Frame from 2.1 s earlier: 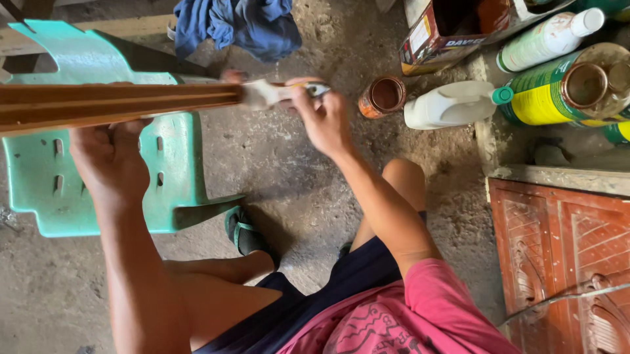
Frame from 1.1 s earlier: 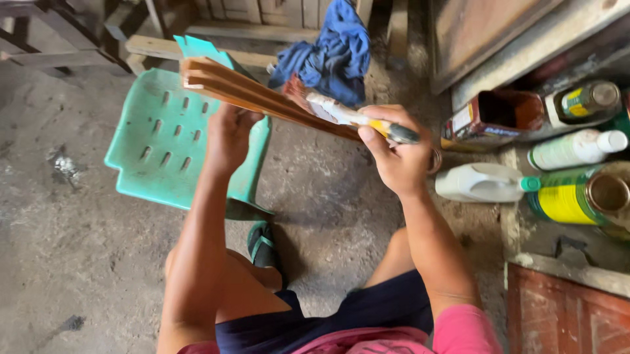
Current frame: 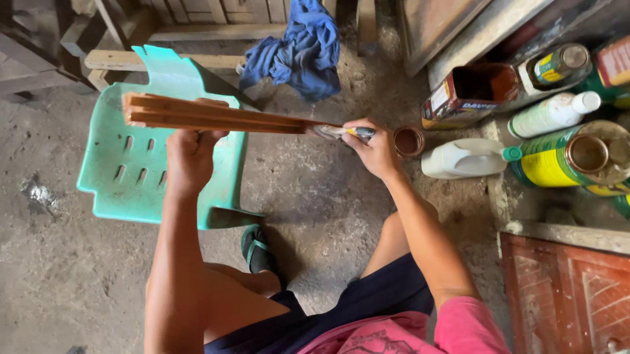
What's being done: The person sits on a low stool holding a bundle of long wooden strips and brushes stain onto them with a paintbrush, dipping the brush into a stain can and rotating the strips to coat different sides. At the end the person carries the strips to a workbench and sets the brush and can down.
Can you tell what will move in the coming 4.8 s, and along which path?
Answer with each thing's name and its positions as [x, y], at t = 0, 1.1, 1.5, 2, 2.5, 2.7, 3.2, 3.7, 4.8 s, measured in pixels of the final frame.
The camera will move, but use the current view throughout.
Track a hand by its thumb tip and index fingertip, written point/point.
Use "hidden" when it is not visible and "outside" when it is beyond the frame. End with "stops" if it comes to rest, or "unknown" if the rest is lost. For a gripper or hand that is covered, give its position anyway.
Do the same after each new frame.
bundle of long wooden strips: [217, 118] [245, 122] [243, 142] [237, 127] [235, 112] [246, 110] [250, 119] [253, 131] [262, 122]
paintbrush with yellow-banded handle: [337, 132] [367, 129] [372, 124] [373, 120] [375, 134] [425, 135] [430, 137] [415, 127] [439, 141]
left hand: [226, 124]/[223, 112] [233, 129]/[227, 120] [221, 136]/[218, 135] [238, 136]/[228, 120] [218, 124]/[200, 105] [217, 121]/[201, 108] [208, 127]/[175, 112] [247, 147]/[229, 131] [247, 136]/[210, 112]
right hand: [341, 134]/[344, 125] [369, 121]/[368, 120] [388, 122]/[385, 123] [396, 123]/[392, 120] [385, 133]/[386, 132] [434, 135]/[436, 134] [436, 132]/[438, 134] [407, 121]/[415, 123] [444, 130]/[450, 134]

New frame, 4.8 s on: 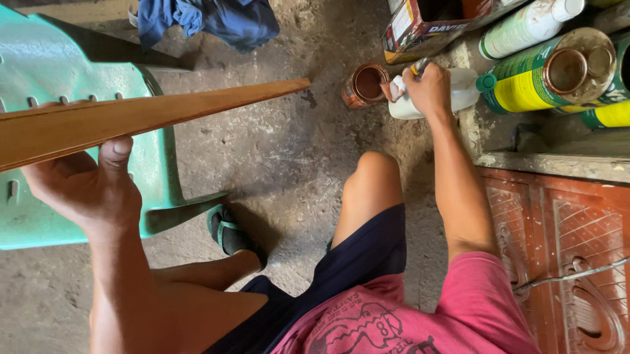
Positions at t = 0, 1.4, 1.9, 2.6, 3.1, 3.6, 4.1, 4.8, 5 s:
bundle of long wooden strips: [148, 114] [103, 115] [100, 128] [122, 130] [135, 114] [141, 111] [139, 117] [141, 114] [143, 110]
paintbrush with yellow-banded handle: [402, 84] [404, 97] [402, 98] [370, 97] [302, 90] [326, 76] [319, 85] [306, 84] [315, 85]
left hand: [125, 141]/[56, 115] [52, 137]/outside [51, 157]/[8, 142] [81, 151]/[43, 138] [50, 134]/[25, 125] [41, 133]/[28, 125] [44, 150]/[19, 135] [39, 144]/[23, 134] [36, 140]/[25, 127]
right hand: [406, 69]/[414, 73] [412, 87]/[414, 92] [411, 92]/[414, 98] [385, 86]/[382, 88] [311, 79]/[306, 82] [331, 63]/[328, 67] [320, 69]/[323, 75] [313, 73]/[310, 79] [319, 69]/[316, 76]

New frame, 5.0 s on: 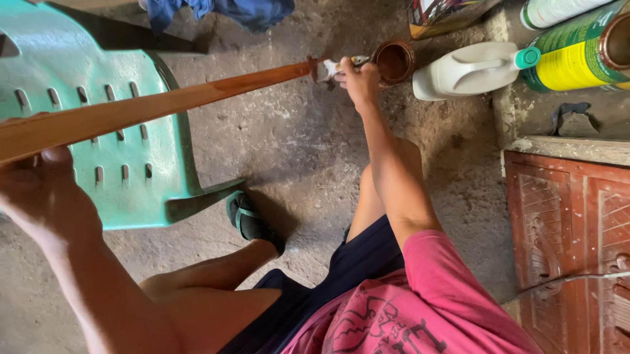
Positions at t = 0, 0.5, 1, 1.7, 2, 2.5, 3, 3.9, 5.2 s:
bundle of long wooden strips: [157, 106] [74, 109] [40, 106] [111, 107] [78, 107] [87, 95] [71, 105] [55, 111] [91, 121]
paintbrush with yellow-banded handle: [335, 68] [273, 77] [238, 94] outside [65, 101] [216, 58] [221, 90] [153, 128] [268, 87]
left hand: [56, 144]/[43, 130] [76, 119]/[51, 108] [106, 115]/[75, 101] [116, 118]/[77, 99] [115, 122]/[76, 104] [87, 115]/[41, 79] [96, 122]/[59, 94] [106, 134]/[71, 100] [111, 137]/[92, 123]
right hand: [340, 51]/[336, 58] [293, 71]/[287, 68] [265, 88]/[258, 75] [50, 63]/[59, 40] [112, 65]/[114, 44] [253, 52]/[248, 31] [237, 87]/[234, 66] [199, 139]/[191, 106] [285, 75]/[280, 71]

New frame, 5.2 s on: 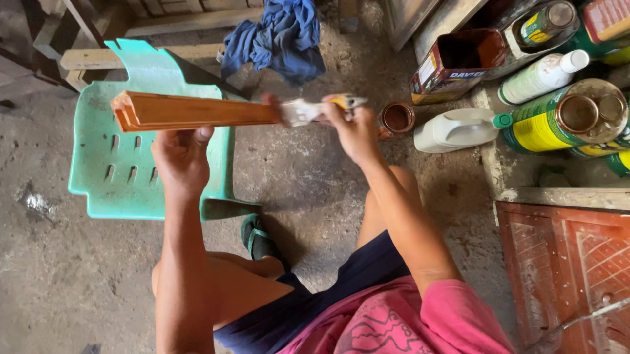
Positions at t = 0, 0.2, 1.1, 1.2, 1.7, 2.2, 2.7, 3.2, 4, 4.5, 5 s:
bundle of long wooden strips: [202, 112] [207, 107] [207, 114] [214, 117] [230, 137] [231, 143] [229, 155] [220, 143] [220, 123] [207, 125] [206, 128]
paintbrush with yellow-banded handle: [313, 110] [323, 111] [274, 107] [295, 106] [396, 118] [409, 111] [394, 109] [417, 114] [364, 110] [324, 111] [339, 110]
left hand: [211, 124]/[201, 114] [213, 124]/[194, 105] [219, 130]/[204, 115] [220, 133]/[201, 110] [231, 148]/[215, 136] [230, 151]/[220, 142] [220, 158]/[209, 146] [224, 148]/[207, 138] [206, 133]/[187, 122] [208, 136]/[187, 123] [197, 138]/[180, 128]
right hand: [327, 102]/[322, 102] [333, 107]/[336, 105] [286, 112]/[284, 97] [309, 109]/[312, 95] [402, 117]/[407, 111] [405, 107]/[411, 101] [386, 108]/[391, 99] [415, 103]/[426, 100] [373, 113]/[376, 103] [324, 118]/[325, 105] [339, 115]/[337, 106]

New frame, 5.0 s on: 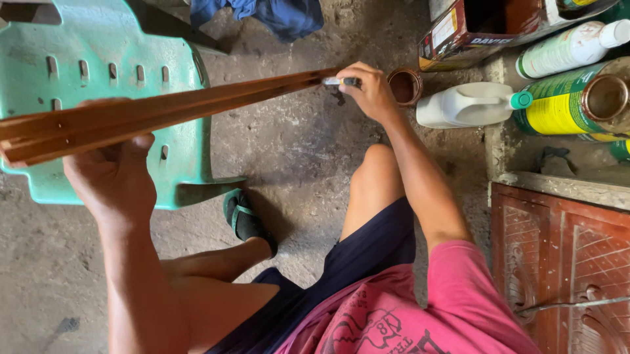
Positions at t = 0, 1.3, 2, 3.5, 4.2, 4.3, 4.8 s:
bundle of long wooden strips: [162, 111] [183, 139] [186, 132] [189, 140] [186, 141] [188, 143] [194, 149]
paintbrush with yellow-banded handle: [337, 81] [361, 75] [360, 67] [347, 67] [346, 80] [349, 79] [346, 89]
left hand: [151, 125]/[124, 113] [121, 153]/[121, 139] [128, 169]/[89, 153] [115, 172]/[96, 162] [129, 165]/[106, 163] [127, 163]/[108, 162] [121, 179]/[114, 170]
right hand: [336, 87]/[335, 75] [365, 58]/[366, 62] [366, 48]/[364, 63] [347, 52]/[352, 53] [351, 85]/[346, 75] [353, 86]/[349, 77] [352, 96]/[347, 86]

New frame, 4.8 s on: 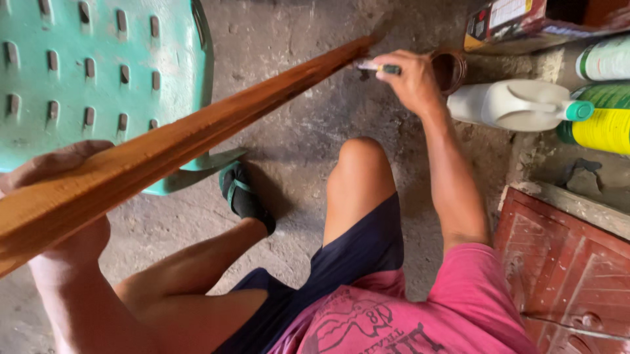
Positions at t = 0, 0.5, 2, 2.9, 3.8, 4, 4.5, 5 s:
bundle of long wooden strips: [182, 140] [179, 139] [178, 139] [185, 163] [190, 160] [197, 156] [239, 144] [305, 31]
paintbrush with yellow-banded handle: [374, 67] [433, 70] [485, 100] [375, 82] [362, 134] [333, 172] [367, 236] outside
left hand: [80, 181]/[73, 164] [79, 166]/[83, 157] [115, 144]/[118, 137] [139, 160]/[147, 144] [168, 165]/[173, 148] [174, 157]/[177, 141] [232, 152]/[230, 139] [306, 90]/outside
right hand: [380, 76]/[376, 63] [440, 82]/[446, 67] [486, 94]/[493, 98] [377, 86]/[382, 71] [367, 152]/[372, 128] [353, 199]/[360, 181] [391, 256]/[412, 249] outside

